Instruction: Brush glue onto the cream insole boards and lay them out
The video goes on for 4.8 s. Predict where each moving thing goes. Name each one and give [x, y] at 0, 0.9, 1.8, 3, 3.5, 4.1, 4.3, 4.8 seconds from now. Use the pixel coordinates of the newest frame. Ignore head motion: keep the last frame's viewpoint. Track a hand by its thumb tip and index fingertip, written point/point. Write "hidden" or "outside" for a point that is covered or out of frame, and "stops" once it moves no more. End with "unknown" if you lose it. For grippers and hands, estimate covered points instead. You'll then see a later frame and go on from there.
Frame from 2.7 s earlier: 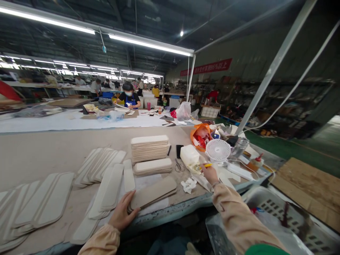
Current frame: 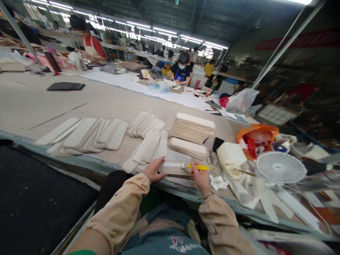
yellow-handled glue brush: [195, 167] [180, 166] hidden [216, 176] [187, 167] [207, 173] [213, 175] [200, 176]
right hand: [193, 163]/[191, 168] [177, 163]/[176, 166] unknown

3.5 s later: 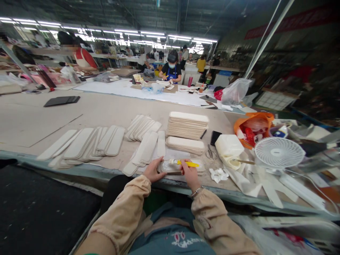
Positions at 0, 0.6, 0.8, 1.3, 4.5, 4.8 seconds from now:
yellow-handled glue brush: [185, 164] [205, 167] [211, 168] [199, 170] hidden [210, 166]
cream insole strip: hidden hidden hidden hidden [186, 189] [182, 169]
left hand: [165, 173]/[163, 157] [165, 173]/[164, 157] [165, 173]/[164, 157] [164, 172]/[163, 157] [166, 193]/[164, 183] [161, 169]/[158, 166]
right hand: [182, 160]/[181, 163] [199, 163]/[198, 166] [206, 164]/[205, 167] [195, 167]/[194, 170] unknown

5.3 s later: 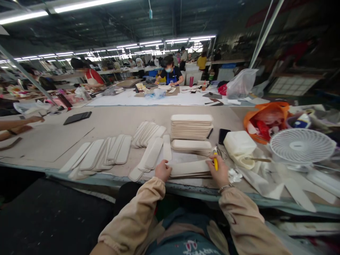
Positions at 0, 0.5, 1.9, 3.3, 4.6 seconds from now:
yellow-handled glue brush: [216, 161] [211, 164] [222, 165] [222, 162] [224, 159]
tan rounded insole board: [190, 171] [188, 171] [191, 170] [192, 171] [187, 180]
cream insole strip: [190, 168] [188, 169] [191, 168] [192, 169] [187, 179]
left hand: [169, 168]/[168, 163] [170, 169]/[169, 164] [171, 168]/[171, 165] [177, 172]/[177, 169] [170, 193]/[170, 185]
right hand: [208, 161]/[210, 158] [205, 165]/[204, 161] [213, 167]/[217, 162] [213, 162]/[219, 160] [210, 160]/[220, 156]

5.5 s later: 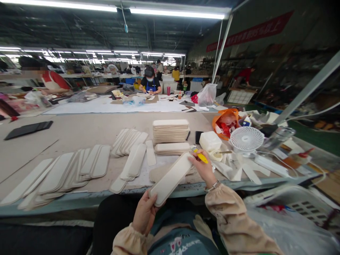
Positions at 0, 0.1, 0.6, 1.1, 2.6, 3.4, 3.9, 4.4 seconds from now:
yellow-handled glue brush: [200, 156] [200, 155] [202, 156] [203, 159] [194, 143] [208, 176] [213, 184] [197, 170]
tan rounded insole board: [172, 180] [172, 180] [174, 180] [175, 180] [173, 146] hidden hidden hidden
cream insole strip: [172, 179] [172, 180] [174, 179] [175, 179] [173, 146] stops
left hand: [158, 194]/[157, 187] [159, 193]/[158, 187] [162, 193]/[160, 188] [162, 193]/[161, 188] [159, 145]/[156, 143] [162, 184]/[161, 170] [162, 183]/[159, 169] [161, 185]/[159, 166]
right hand: [190, 158]/[197, 154] [191, 158]/[198, 154] [192, 159]/[199, 155] [192, 160]/[200, 156] [189, 143]/[192, 142] [200, 176]/[203, 173] [206, 179]/[204, 175] [192, 167]/[192, 169]

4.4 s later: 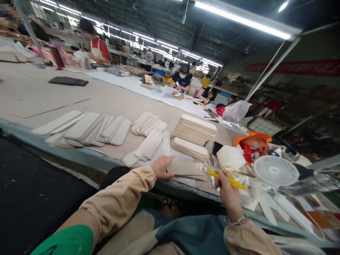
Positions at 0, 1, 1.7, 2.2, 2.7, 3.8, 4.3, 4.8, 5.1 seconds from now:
yellow-handled glue brush: [222, 178] [189, 163] [218, 167] [187, 166] [213, 168] [213, 171] [210, 172] [212, 170] [215, 169]
tan rounded insole board: [185, 169] [185, 164] [188, 163] [188, 163] [189, 164] [188, 163] [188, 163] [189, 163] [192, 165]
left hand: [172, 177]/[175, 157] [173, 174]/[174, 153] [173, 173]/[175, 154] [173, 174]/[175, 154] [172, 173]/[175, 155] [172, 172]/[175, 156] [172, 172]/[175, 156] [171, 169]/[171, 153] [150, 153]/[147, 149]
right hand: [219, 172]/[215, 174] [187, 159]/[187, 164] [214, 162]/[213, 167] [186, 162]/[185, 167] [209, 163]/[209, 171] [208, 166]/[207, 166] [205, 168]/[204, 169] [209, 165]/[206, 168] [212, 164]/[209, 168]

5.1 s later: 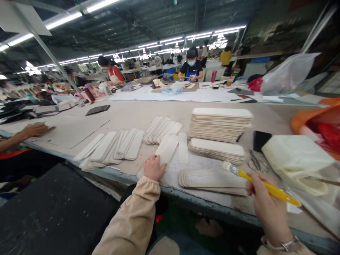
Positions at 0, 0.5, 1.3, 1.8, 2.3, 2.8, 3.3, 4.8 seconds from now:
yellow-handled glue brush: [260, 183] [263, 183] [255, 176] [257, 179] [257, 178] [257, 177] [257, 179] [260, 178]
cream insole strip: [168, 149] [166, 149] [215, 174] [213, 174] [215, 174] [215, 175] [216, 175] [212, 176]
left hand: [164, 163]/[161, 159] [162, 156]/[161, 157] [197, 168]/[197, 167] [191, 181]/[190, 164] [191, 182]/[191, 168] [191, 187]/[193, 168] [191, 187]/[192, 177] [190, 183]/[191, 178]
right hand: [253, 175]/[248, 179] [259, 177]/[252, 175] [237, 173]/[251, 174] [239, 173]/[252, 174] unknown

